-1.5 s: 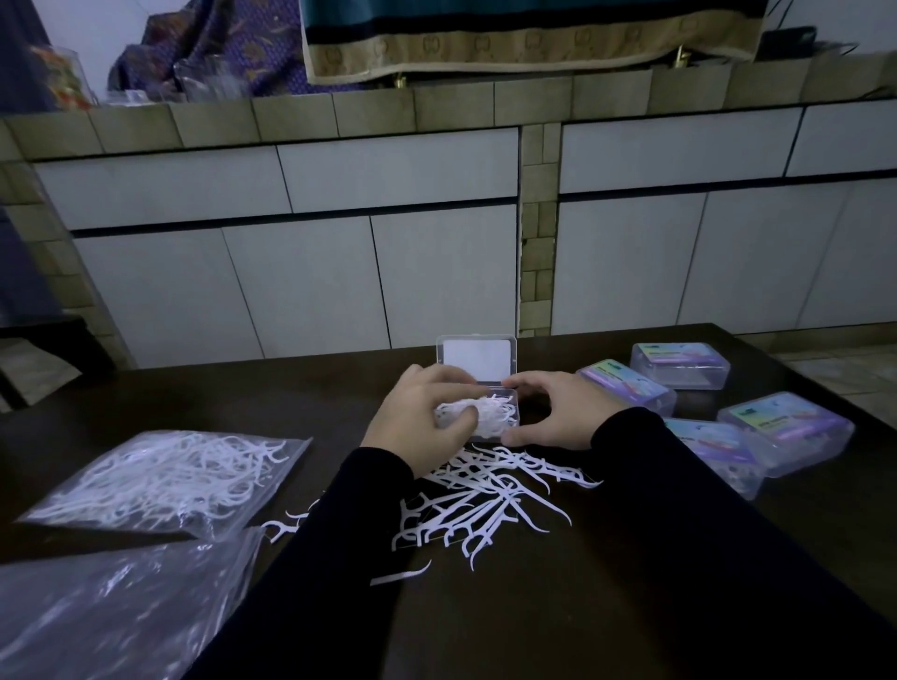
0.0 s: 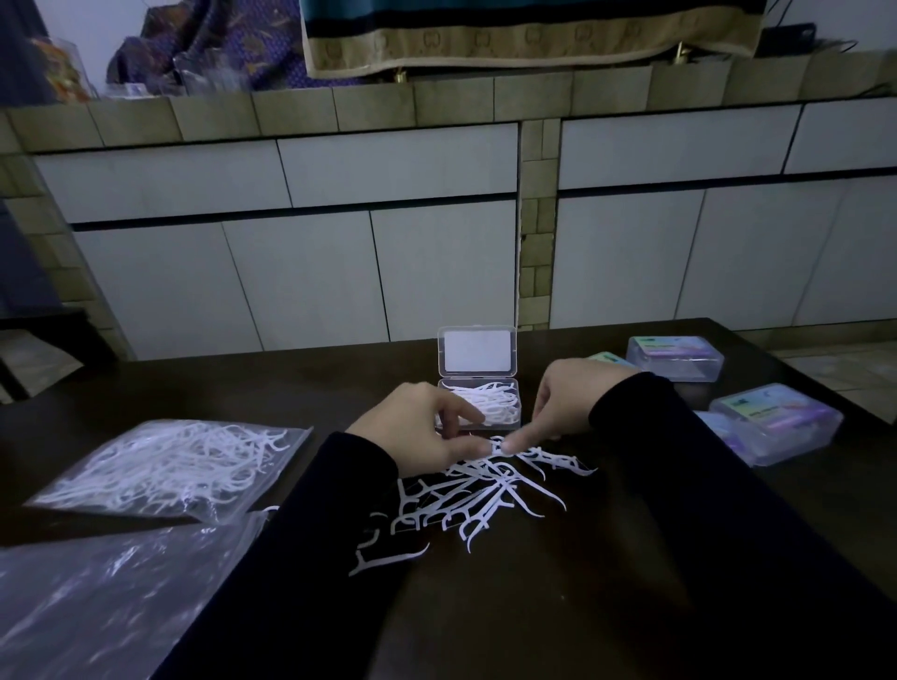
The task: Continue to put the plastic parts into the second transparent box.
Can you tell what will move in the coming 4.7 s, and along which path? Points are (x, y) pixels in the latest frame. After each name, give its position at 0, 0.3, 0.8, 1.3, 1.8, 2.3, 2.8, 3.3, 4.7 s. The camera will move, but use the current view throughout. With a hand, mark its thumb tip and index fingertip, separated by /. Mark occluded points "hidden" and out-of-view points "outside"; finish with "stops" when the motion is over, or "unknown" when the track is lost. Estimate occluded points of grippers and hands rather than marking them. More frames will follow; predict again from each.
clear plastic box with labelled lid: (478, 383) (478, 383) (478, 383) (478, 383) (478, 383) (481, 383) (498, 375) (484, 351) (487, 384)
few white floss picks: hidden hidden hidden (484, 442) (459, 383) (467, 340) (507, 375) hidden hidden
left hand: (496, 442)/(488, 417) (500, 475)/(497, 430) (474, 434)/(483, 436) (482, 432)/(480, 436) (461, 390)/(458, 399) (466, 348)/(466, 346) (502, 364)/(501, 364) (528, 382)/(539, 379) (502, 399)/(497, 387)
right hand: (495, 446)/(536, 428) (512, 464)/(538, 432) (530, 449)/(539, 431) (512, 390)/(512, 385) (489, 368)/(484, 354) (479, 406)/(503, 353) (488, 424)/(501, 365) (502, 424)/(505, 370) (494, 431)/(503, 366)

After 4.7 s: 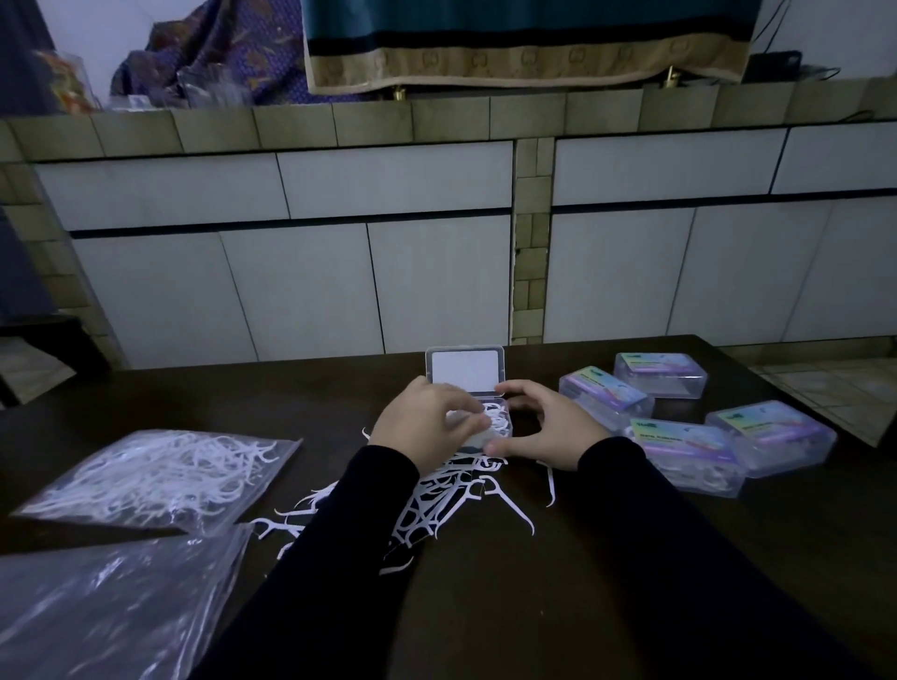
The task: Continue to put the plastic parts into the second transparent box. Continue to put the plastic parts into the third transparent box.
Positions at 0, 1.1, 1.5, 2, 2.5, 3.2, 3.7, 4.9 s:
clear plastic box with labelled lid: (471, 401) (474, 415) (476, 404) (448, 378) stops
clear plastic box with labelled lid: (607, 395) (607, 395) (607, 395) (606, 396) (536, 411) (503, 412) (514, 418) (509, 406)
left hand: (490, 414)/(485, 401) (474, 425)/(471, 406) (475, 414)/(464, 395) (579, 403)/(593, 365) (520, 430)/(518, 379) (503, 432)/(499, 375) (524, 399)/(498, 390) (476, 366)/(454, 348)
right hand: (481, 446)/(491, 381) (482, 440)/(497, 381) (490, 413)/(508, 360) (586, 412)/(637, 402) (541, 432)/(538, 382) (509, 433)/(526, 375) (508, 447)/(523, 386) (506, 440)/(530, 376)

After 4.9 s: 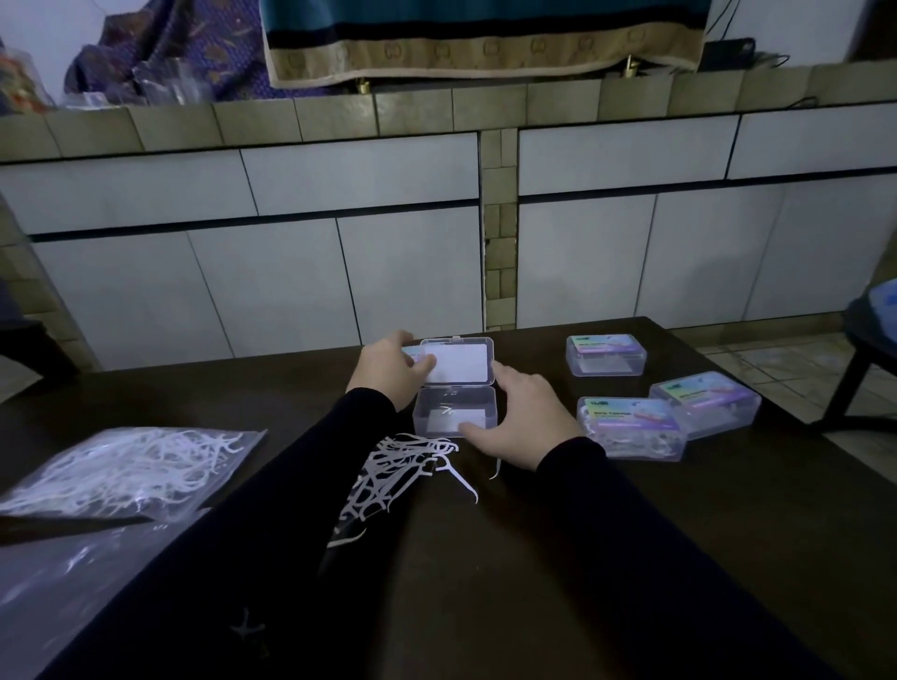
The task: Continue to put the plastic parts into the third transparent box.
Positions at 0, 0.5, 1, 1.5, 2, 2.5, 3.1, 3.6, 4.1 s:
clear plastic box with labelled lid: (455, 388) (426, 385) stops
bunch of white floss picks: hidden hidden hidden hidden (298, 479) (319, 480) (320, 473) (333, 437) (418, 344)
bunch of white floss picks: hidden hidden hidden hidden hidden hidden (381, 445) (379, 404) (465, 341)
left hand: (431, 353)/(412, 337) (301, 469)/(303, 465) (243, 514)/(262, 480) (298, 493)/(304, 462) (300, 488)/(322, 450) (309, 483)/(316, 468) (311, 463)/(313, 460) (311, 430)/(314, 431) (395, 347)/(398, 352)
right hand: (456, 420)/(480, 360) (358, 431)/(353, 408) (314, 446)/(316, 426) (342, 457)/(334, 424) (349, 453)/(360, 424) (349, 461)/(374, 424) (374, 442)/(385, 431) (374, 409)/(386, 410) (460, 342)/(464, 338)

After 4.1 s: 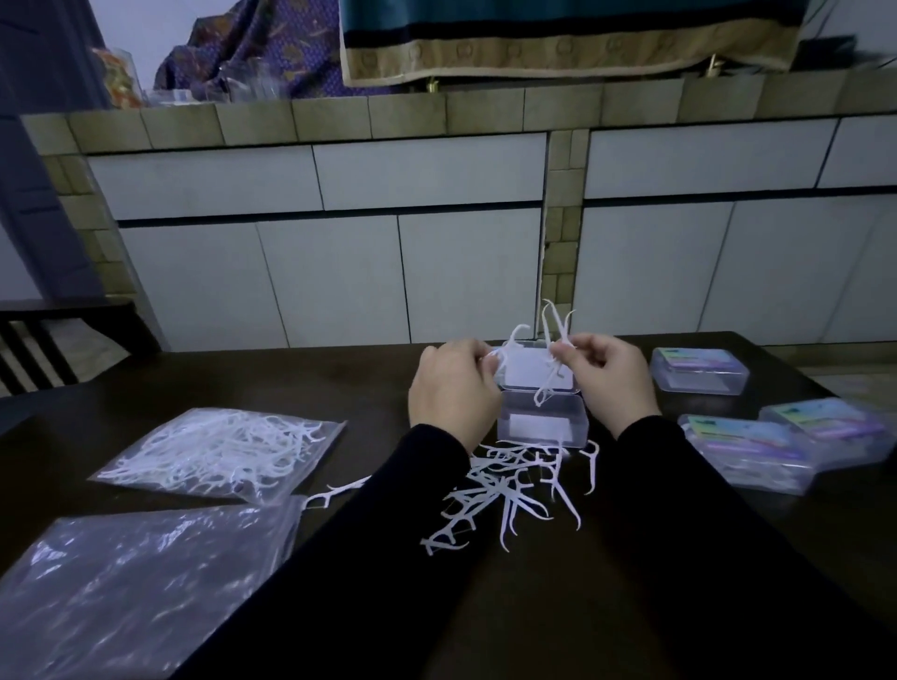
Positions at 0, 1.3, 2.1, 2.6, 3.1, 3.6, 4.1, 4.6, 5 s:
bunch of white floss picks: (510, 346) (529, 376) (537, 414) (521, 425) stops
bunch of white floss picks: (555, 346) (535, 432) hidden hidden hidden hidden hidden hidden hidden
left hand: (487, 348)/(487, 353) (515, 363)/(516, 370) (548, 396)/(536, 389) (506, 397)/(500, 403) (498, 392)/(500, 397) (509, 390)/(504, 396) (540, 400)/(551, 398) (525, 392)/(516, 413) (513, 506)/(502, 438)
right hand: (550, 346)/(552, 343) (534, 430)/(555, 385) (535, 427)/(550, 385) (529, 430)/(546, 388) (530, 431)/(547, 388) (530, 431)/(547, 388) (530, 431)/(546, 387) (533, 422)/(553, 384) (565, 462)/(604, 448)

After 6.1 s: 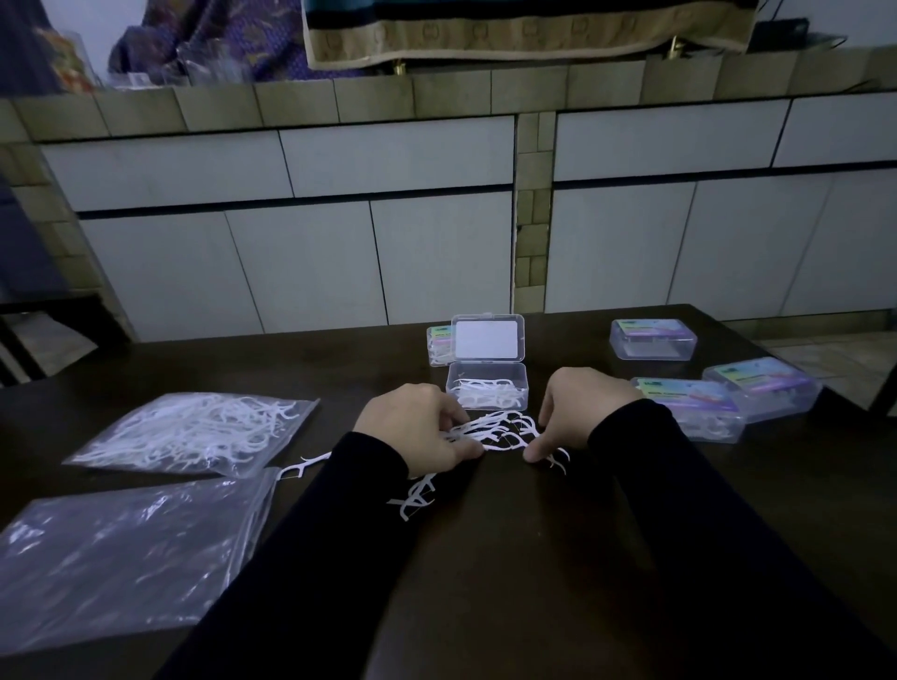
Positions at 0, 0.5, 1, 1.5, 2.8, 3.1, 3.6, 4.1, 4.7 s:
bunch of white floss picks: (493, 428) (492, 429) (490, 404) (470, 377) (479, 384) (481, 395) stops
left hand: (486, 438)/(471, 420) (468, 423)/(468, 413) (454, 394)/(453, 389) (435, 371)/(433, 368) (470, 356)/(465, 352) (479, 364)/(457, 341) (445, 367)/(444, 374) (485, 379)/(477, 378) (464, 369)/(459, 374)
right hand: (520, 453)/(542, 421) (529, 431)/(537, 419) (540, 404)/(544, 401) (501, 370)/(497, 369) (488, 407)/(499, 356) (493, 408)/(502, 358) (494, 409)/(503, 360) (495, 412)/(501, 362) (482, 406)/(494, 355)

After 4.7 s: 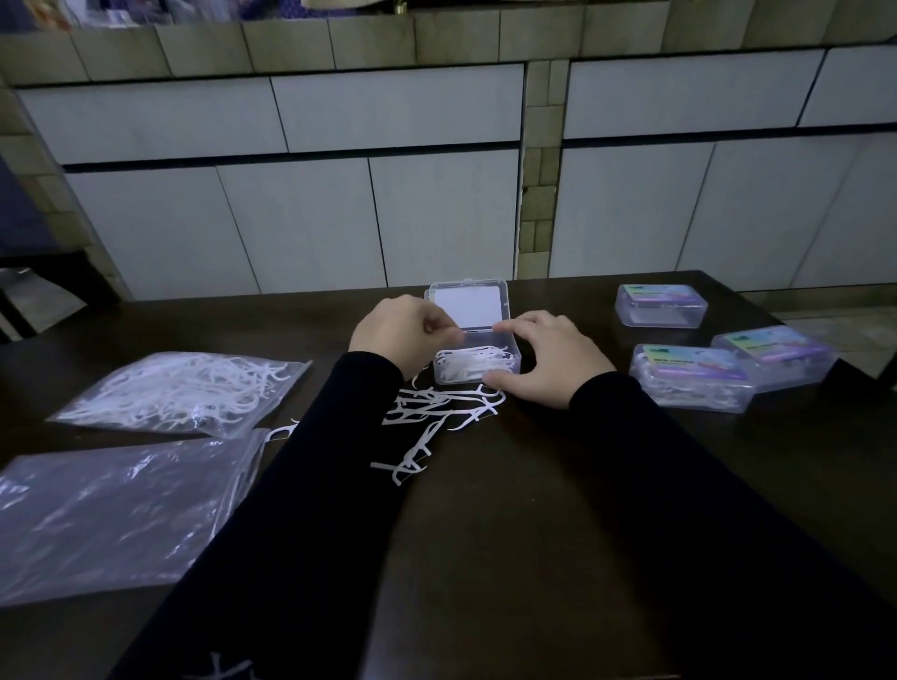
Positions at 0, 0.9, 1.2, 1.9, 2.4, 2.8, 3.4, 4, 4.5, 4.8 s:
bunch of white floss picks: hidden (393, 409) (396, 409) (415, 402) (424, 406) (423, 397) (422, 301) (431, 274) (441, 280) (458, 297)
left hand: (461, 331)/(456, 336) (338, 430)/(337, 407) (380, 428)/(375, 379) (402, 405)/(389, 392) (389, 383)/(383, 389) (387, 373)/(384, 362) (404, 313)/(405, 320) (415, 294)/(420, 304) (424, 301)/(424, 313) (438, 306)/(436, 305)
right hand: (479, 370)/(493, 318) (409, 411)/(407, 370) (411, 399)/(416, 392) (429, 417)/(458, 380) (447, 401)/(458, 380) (445, 391)/(460, 383) (454, 345)/(460, 340) (460, 308)/(462, 308) (441, 321)/(449, 320) (468, 309)/(493, 312)

